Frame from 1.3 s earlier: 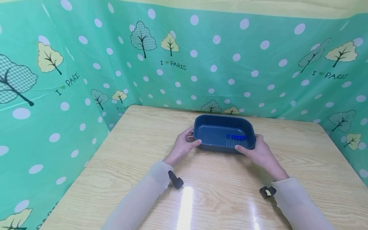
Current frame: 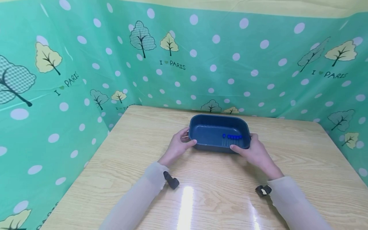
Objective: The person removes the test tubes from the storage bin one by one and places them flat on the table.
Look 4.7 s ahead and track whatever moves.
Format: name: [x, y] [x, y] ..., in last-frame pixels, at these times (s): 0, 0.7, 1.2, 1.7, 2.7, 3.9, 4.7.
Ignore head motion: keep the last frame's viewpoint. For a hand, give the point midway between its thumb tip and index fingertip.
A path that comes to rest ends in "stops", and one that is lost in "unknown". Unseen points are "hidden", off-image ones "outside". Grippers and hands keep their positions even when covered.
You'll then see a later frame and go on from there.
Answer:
left hand: [191, 134] [190, 134] [188, 135] [187, 134] [187, 134] [188, 130] [209, 131]

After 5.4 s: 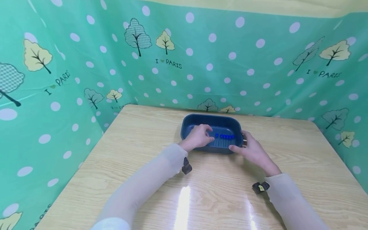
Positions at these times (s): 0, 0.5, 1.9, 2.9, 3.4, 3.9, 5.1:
clear test tube with blue cap: [216, 141] [216, 141] [217, 140] [216, 139] [216, 139] [214, 137] [212, 131]
left hand: [212, 136] [215, 135] [216, 135] [216, 136] [216, 136] [216, 133] [213, 128]

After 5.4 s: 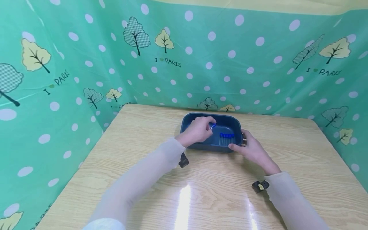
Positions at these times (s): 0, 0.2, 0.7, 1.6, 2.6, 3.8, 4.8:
clear test tube with blue cap: [210, 129] [208, 129] [200, 130] [188, 130] [177, 126] [177, 132] [177, 133]
left hand: [211, 127] [209, 127] [200, 128] [189, 127] [176, 122] [176, 128] [175, 130]

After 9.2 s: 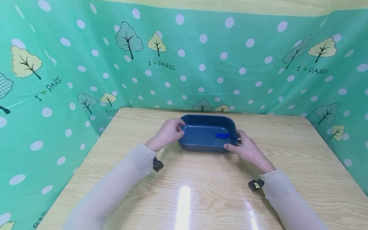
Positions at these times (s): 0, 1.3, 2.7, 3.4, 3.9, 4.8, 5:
left hand: [182, 129] [200, 133] [209, 134] [211, 134] [213, 135] [215, 136] [216, 136]

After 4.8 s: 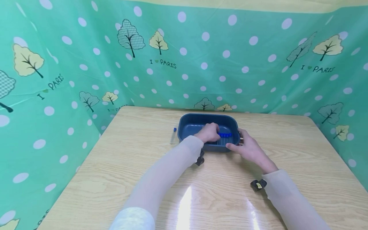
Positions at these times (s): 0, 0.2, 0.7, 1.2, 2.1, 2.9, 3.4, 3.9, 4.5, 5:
clear test tube with blue cap: [218, 141] [218, 141] [218, 141] [217, 140] hidden [213, 136] [213, 134] [211, 131] [208, 130] [206, 130]

